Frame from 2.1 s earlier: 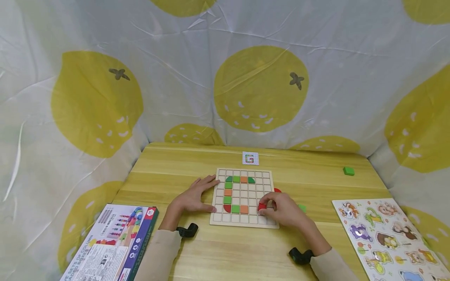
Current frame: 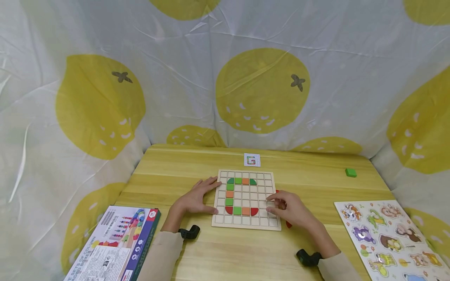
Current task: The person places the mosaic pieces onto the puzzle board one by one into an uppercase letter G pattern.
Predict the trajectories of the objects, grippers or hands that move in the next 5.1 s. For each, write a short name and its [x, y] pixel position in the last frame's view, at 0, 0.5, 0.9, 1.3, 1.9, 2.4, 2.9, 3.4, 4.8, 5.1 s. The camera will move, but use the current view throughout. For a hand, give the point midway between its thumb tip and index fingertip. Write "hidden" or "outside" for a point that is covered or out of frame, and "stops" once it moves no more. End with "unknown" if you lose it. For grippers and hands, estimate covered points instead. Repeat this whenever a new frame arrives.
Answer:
green square tile: [304, 209] [304, 209] [304, 209] [304, 209] [304, 210] [303, 209] [297, 205] [286, 200] [254, 202] [254, 203]
right hand: [262, 207] [283, 206] [293, 208] [297, 211] [299, 212] [299, 212] [293, 207] [282, 203] [249, 205] [249, 205]

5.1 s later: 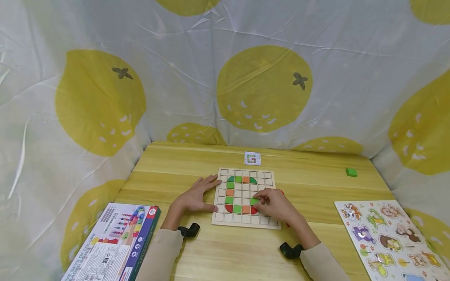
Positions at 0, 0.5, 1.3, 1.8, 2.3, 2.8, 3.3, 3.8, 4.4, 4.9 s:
red quarter-circle tile: [288, 225] [288, 225] [288, 225] [288, 225] [290, 222] [289, 219] [289, 217] [288, 216] [287, 216] [286, 212]
right hand: [249, 204] [250, 204] [270, 205] [281, 212] [284, 223] [285, 221] [285, 220] [283, 219] [281, 219] [280, 215]

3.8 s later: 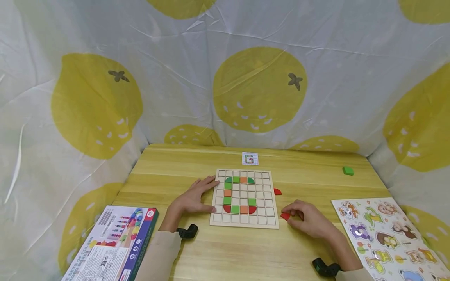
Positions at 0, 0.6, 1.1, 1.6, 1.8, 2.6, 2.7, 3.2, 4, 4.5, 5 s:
red quarter-circle tile: [285, 215] [284, 215] [284, 211] [277, 198] [269, 195] [253, 192] stops
right hand: [281, 218] [278, 218] [277, 214] [271, 202] [263, 199] [247, 196] [246, 195] [246, 196] [246, 195] [257, 193] [274, 194]

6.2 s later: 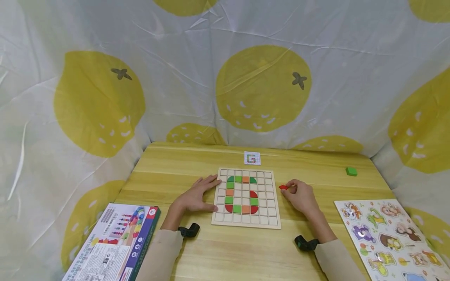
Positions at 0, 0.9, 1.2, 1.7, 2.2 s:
red quarter-circle tile: [283, 187] [283, 189] [280, 188] [268, 187] [249, 191]
right hand: [280, 190] [280, 191] [278, 189] [266, 189] [245, 194]

